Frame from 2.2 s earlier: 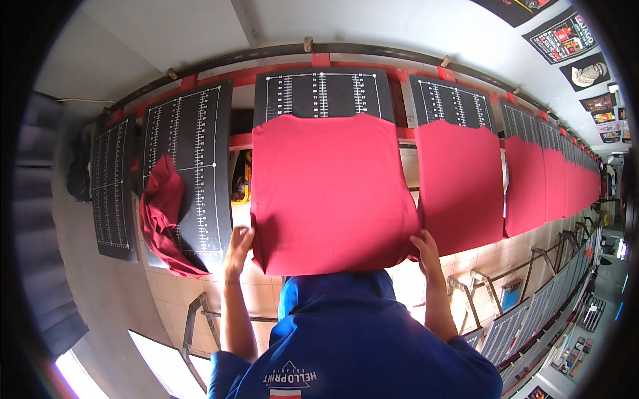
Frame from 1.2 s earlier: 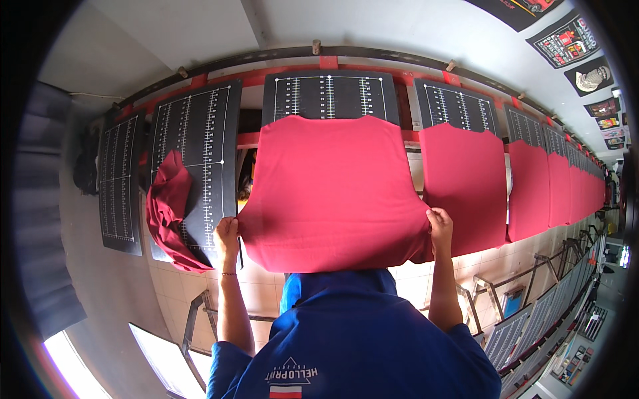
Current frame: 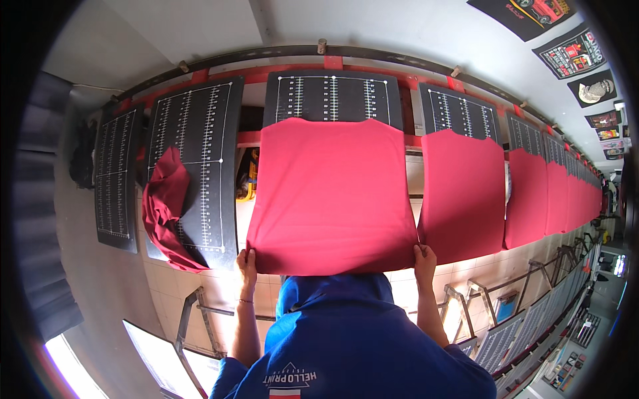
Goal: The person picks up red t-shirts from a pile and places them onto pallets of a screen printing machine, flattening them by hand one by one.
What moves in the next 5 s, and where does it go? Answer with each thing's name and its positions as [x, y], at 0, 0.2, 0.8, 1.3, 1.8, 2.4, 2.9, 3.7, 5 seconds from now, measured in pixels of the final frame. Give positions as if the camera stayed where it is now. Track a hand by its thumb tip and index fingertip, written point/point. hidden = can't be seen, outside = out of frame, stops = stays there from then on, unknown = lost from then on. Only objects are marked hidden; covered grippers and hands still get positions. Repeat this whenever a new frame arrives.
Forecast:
red t-shirt: [164, 207] [164, 207] [164, 207] [164, 207] [164, 207] [164, 207] [164, 207] [164, 207] [150, 222]
left hand: [251, 248]/[252, 253] [253, 190]/[251, 186] [255, 128]/[256, 135] [252, 148]/[256, 153] [259, 216]/[274, 220] [252, 240]/[242, 237] [268, 256]/[249, 249] [381, 222]/[378, 195] [166, 245]/[187, 242]
right hand: [415, 244]/[415, 244] [408, 189]/[407, 185] [412, 133]/[410, 138] [398, 141]/[406, 135] [327, 236]/[318, 212] [310, 281]/[290, 258] [277, 263]/[260, 248] [386, 217]/[394, 190] [117, 213]/[118, 218]

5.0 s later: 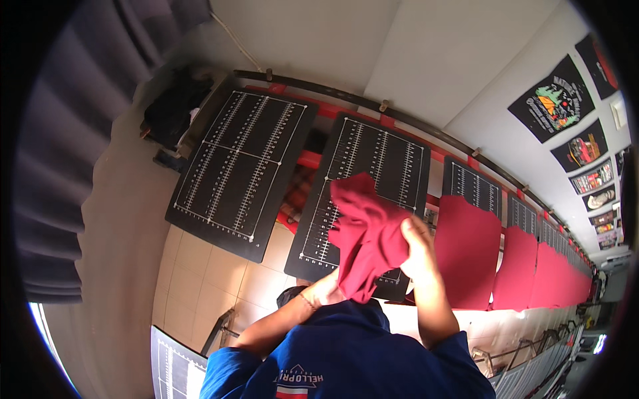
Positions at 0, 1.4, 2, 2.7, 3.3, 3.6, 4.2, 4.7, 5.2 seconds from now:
red t-shirt: [367, 237] [399, 210] [354, 230] [358, 229] [356, 230] [359, 227] [359, 225] [353, 234] [355, 230]
left hand: [349, 265]/[368, 268] [238, 197]/[223, 194] [254, 285]/[253, 286] [287, 231]/[287, 227] [307, 164]/[307, 167] [311, 152]/[311, 158] [318, 157]/[313, 152] [273, 240]/[285, 248] [269, 254]/[278, 256]
right hand: [404, 218]/[392, 222] [521, 240]/[517, 227] [412, 304]/[409, 302] [416, 262]/[418, 259] [427, 203]/[426, 205] [434, 197]/[433, 198] [429, 194]/[431, 195] [411, 286]/[397, 288] [412, 300]/[401, 294]

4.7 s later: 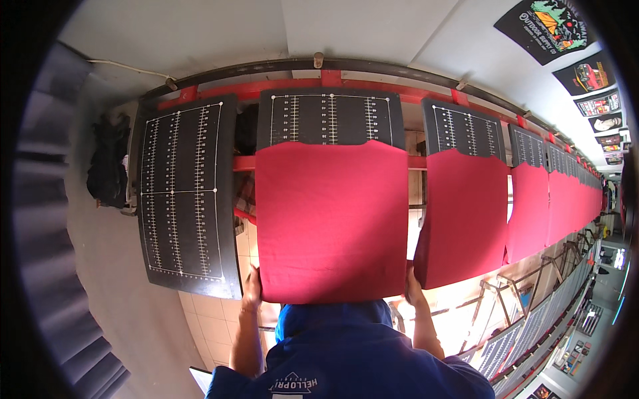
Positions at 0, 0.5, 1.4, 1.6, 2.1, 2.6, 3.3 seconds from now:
left hand: [249, 263]/[266, 261] [253, 275]/[263, 271] [253, 236]/[268, 236] [256, 249]/[274, 245] [272, 337]/[278, 342] [290, 300]/[269, 289] [405, 269]/[408, 244]
right hand: [412, 264]/[397, 265] [414, 281]/[403, 273] [332, 189]/[336, 162] [324, 302]/[307, 283] [297, 294]/[278, 271] [288, 237]/[279, 206] [406, 286]/[419, 269]

